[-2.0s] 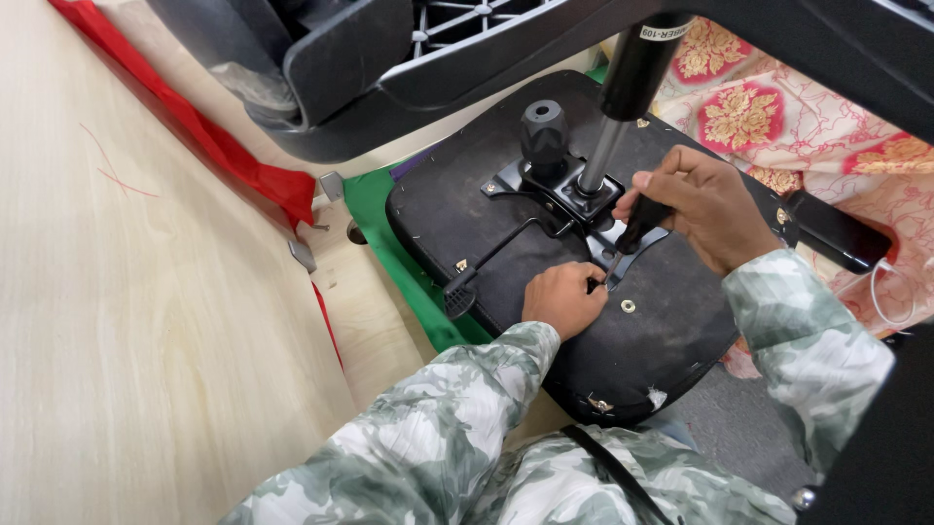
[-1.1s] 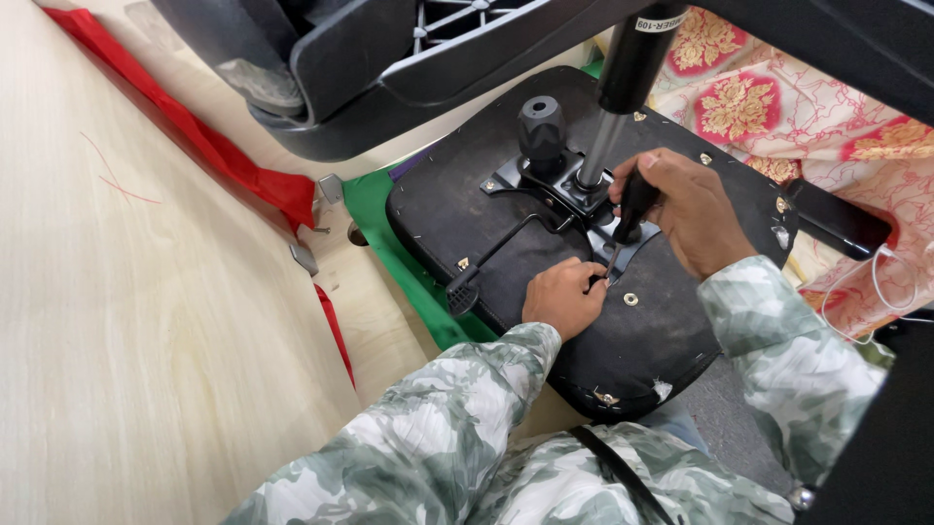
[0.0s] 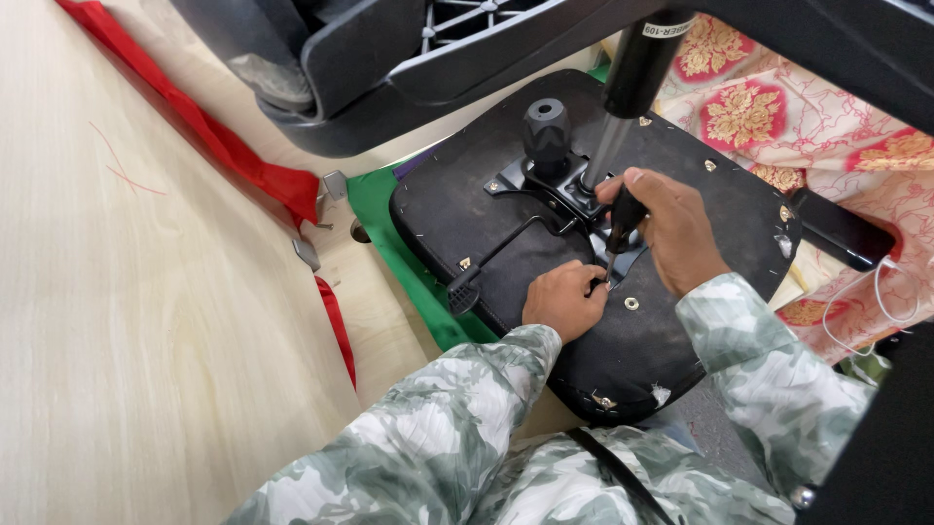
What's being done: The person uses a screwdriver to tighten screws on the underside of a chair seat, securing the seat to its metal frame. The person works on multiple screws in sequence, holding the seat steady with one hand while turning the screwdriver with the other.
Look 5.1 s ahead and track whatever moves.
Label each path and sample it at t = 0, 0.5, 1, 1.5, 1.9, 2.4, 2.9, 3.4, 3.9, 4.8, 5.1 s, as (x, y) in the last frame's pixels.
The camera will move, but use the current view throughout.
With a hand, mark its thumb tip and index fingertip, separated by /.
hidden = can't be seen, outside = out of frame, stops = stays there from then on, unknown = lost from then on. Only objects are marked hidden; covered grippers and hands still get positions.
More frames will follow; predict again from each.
black-handled screwdriver: (620, 232) (638, 238) (629, 234) (641, 236) (626, 231) stops
right hand: (637, 176)/(612, 197) (645, 175)/(629, 188) (657, 174)/(637, 190) (656, 166)/(642, 182) (656, 158)/(620, 182) (629, 177)/(642, 189) (647, 148)/(628, 200) (661, 167)/(634, 182) (645, 151)/(646, 182) (653, 168)/(633, 185) (637, 158)/(626, 195)

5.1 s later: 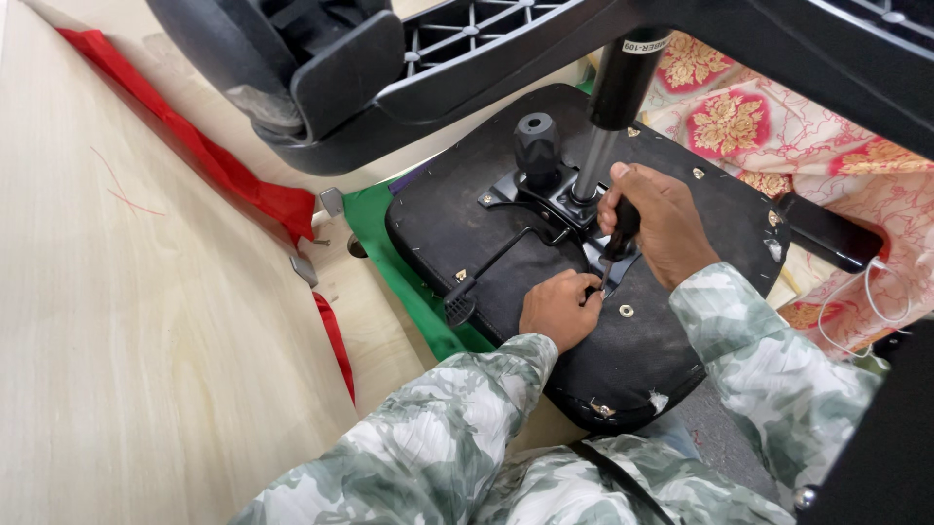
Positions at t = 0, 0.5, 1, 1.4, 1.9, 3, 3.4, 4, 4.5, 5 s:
right hand: (623, 167)/(614, 203) (647, 182)/(620, 197) (642, 174)/(616, 198) (637, 159)/(614, 209) (638, 182)/(625, 191) (628, 182)/(613, 198) (637, 176)/(628, 189) (627, 183)/(615, 199) (616, 179)/(607, 193) (625, 184)/(612, 197)

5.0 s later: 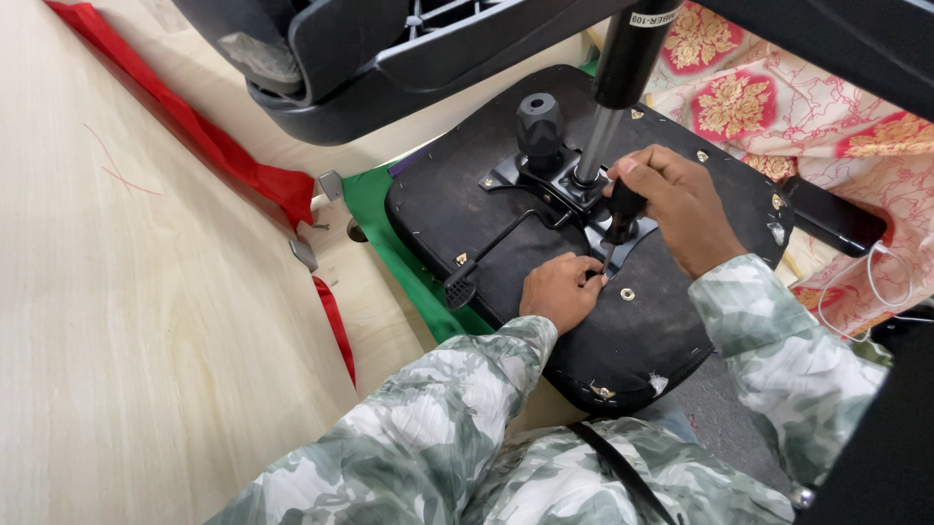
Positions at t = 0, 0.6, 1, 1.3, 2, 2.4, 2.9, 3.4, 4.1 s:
right hand: (632, 165)/(619, 180) (641, 156)/(630, 197) (635, 164)/(602, 181) (608, 176)/(619, 191) (629, 145)/(618, 187) (650, 155)/(611, 178) (647, 156)/(615, 179) (621, 167)/(618, 170) (626, 169)/(604, 179)

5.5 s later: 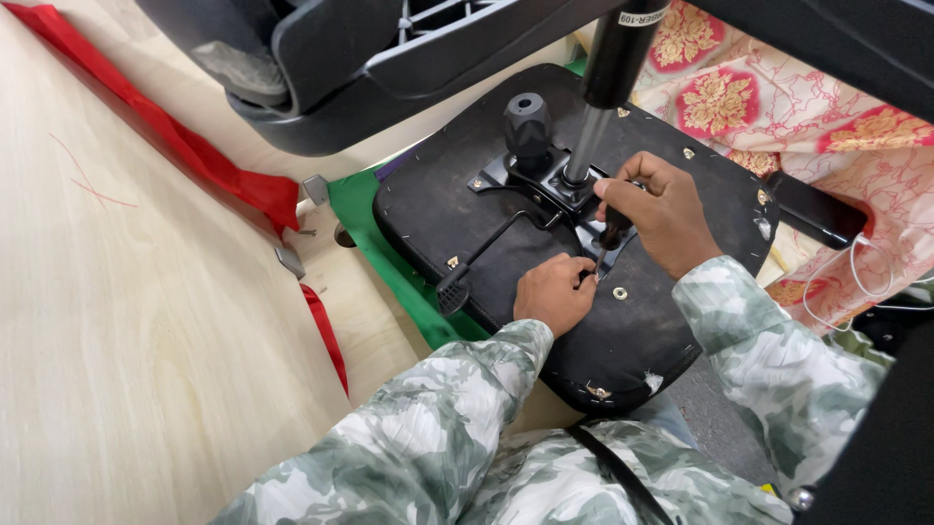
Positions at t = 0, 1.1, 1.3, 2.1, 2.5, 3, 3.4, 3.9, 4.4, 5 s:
right hand: (609, 185)/(611, 193) (605, 171)/(609, 186) (615, 160)/(600, 178) (623, 175)/(626, 191) (602, 178)/(592, 195) (638, 172)/(608, 193) (624, 174)/(606, 193) (639, 160)/(613, 181) (594, 187)/(607, 203) (635, 156)/(619, 175)

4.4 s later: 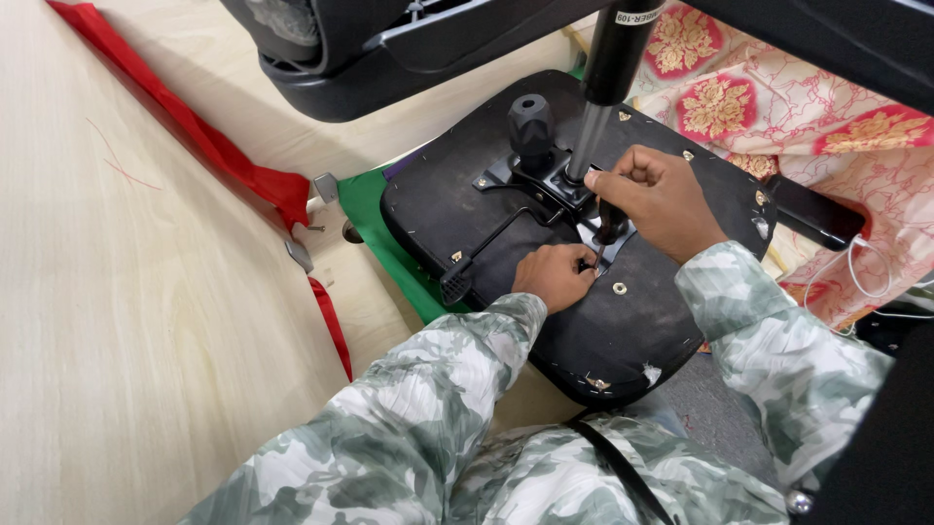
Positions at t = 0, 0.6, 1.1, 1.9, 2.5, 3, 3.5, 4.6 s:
black-handled screwdriver: (609, 227) (618, 219) (632, 225) (724, 141) (690, 134) (702, 132) stops
left hand: (594, 272)/(596, 265) (595, 271)/(595, 262) (594, 270)/(598, 260) (673, 262)/(664, 214) (670, 255)/(663, 210) (663, 258)/(664, 210) stops
right hand: (598, 178)/(610, 195) (638, 147)/(623, 167) (646, 164)/(638, 182) (780, 73)/(759, 87) (706, 73)/(692, 87) (737, 67)/(724, 78) (736, 72)/(721, 83) (745, 37)/(721, 77)

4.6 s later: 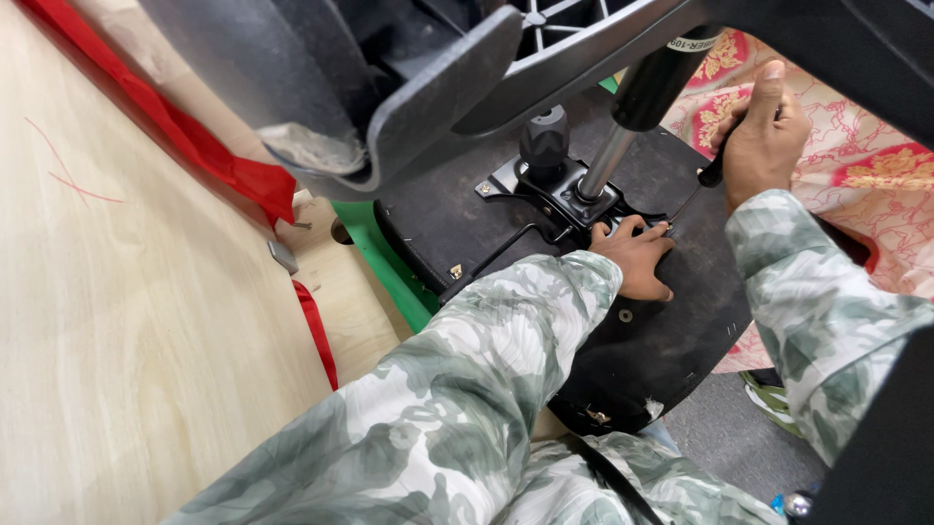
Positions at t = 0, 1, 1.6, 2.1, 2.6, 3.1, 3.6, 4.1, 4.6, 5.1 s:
black-handled screwdriver: (712, 172) (703, 174) (713, 176) (708, 177) (713, 176) (701, 172) (733, 180) (718, 175) (734, 181) (712, 169)
right hand: (773, 75)/(741, 115) (755, 80)/(730, 114) (758, 107)/(756, 123) (764, 103)/(748, 115) (752, 97)/(739, 112) (748, 83)/(723, 109) (785, 107)/(764, 117) (780, 85)/(754, 107) (791, 106)/(779, 122) (778, 79)/(748, 88)

